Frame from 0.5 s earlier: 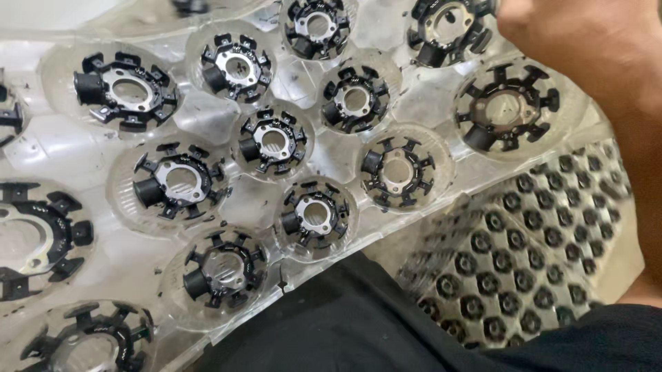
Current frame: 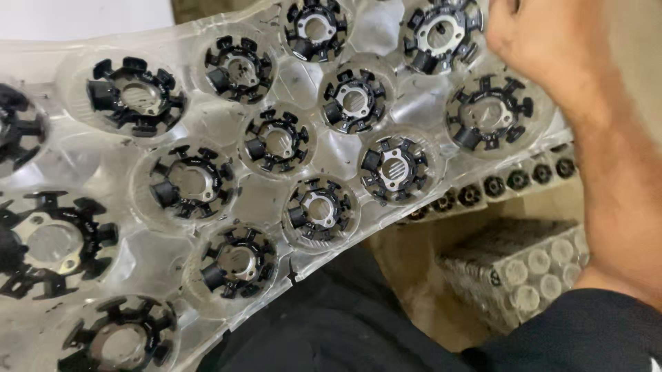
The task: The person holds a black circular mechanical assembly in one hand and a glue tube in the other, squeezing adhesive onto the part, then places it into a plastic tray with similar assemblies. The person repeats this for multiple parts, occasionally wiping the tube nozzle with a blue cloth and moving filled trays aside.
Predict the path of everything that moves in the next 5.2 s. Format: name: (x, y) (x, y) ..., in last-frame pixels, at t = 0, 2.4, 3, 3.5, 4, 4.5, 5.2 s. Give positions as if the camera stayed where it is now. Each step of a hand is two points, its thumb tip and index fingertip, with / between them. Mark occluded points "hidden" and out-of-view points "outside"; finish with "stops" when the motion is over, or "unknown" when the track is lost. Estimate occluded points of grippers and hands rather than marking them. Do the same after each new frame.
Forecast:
clear plastic tray of black circular stator assemblies: (269, 155) (376, 66) (369, 80) (369, 80) (369, 80) (369, 80) hidden
right hand: (521, 17)/(522, 10) (423, 95)/(444, 95) (400, 100)/(404, 106) (362, 125)/(370, 127) (260, 152)/(273, 154) (216, 181)/(233, 197) outside

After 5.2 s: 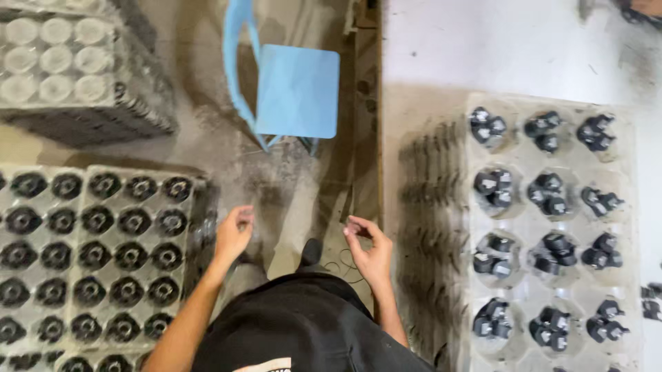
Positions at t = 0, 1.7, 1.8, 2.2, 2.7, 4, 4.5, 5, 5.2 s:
white and blue glue tube with black nozzle: hidden hidden outside (421, 90) (431, 267) outside (463, 370) (457, 256) (444, 237)
small black round part with white label: hidden (572, 191) (572, 191) (572, 191) (572, 191) hidden (534, 169) (468, 165) (467, 163)
right hand: (345, 231)/(350, 219) (353, 83)/(362, 64) (352, 77)/(363, 57) (385, 126)/(424, 131) (425, 276)/(440, 279) outside outside (449, 261)/(461, 282) (436, 238)/(450, 262)

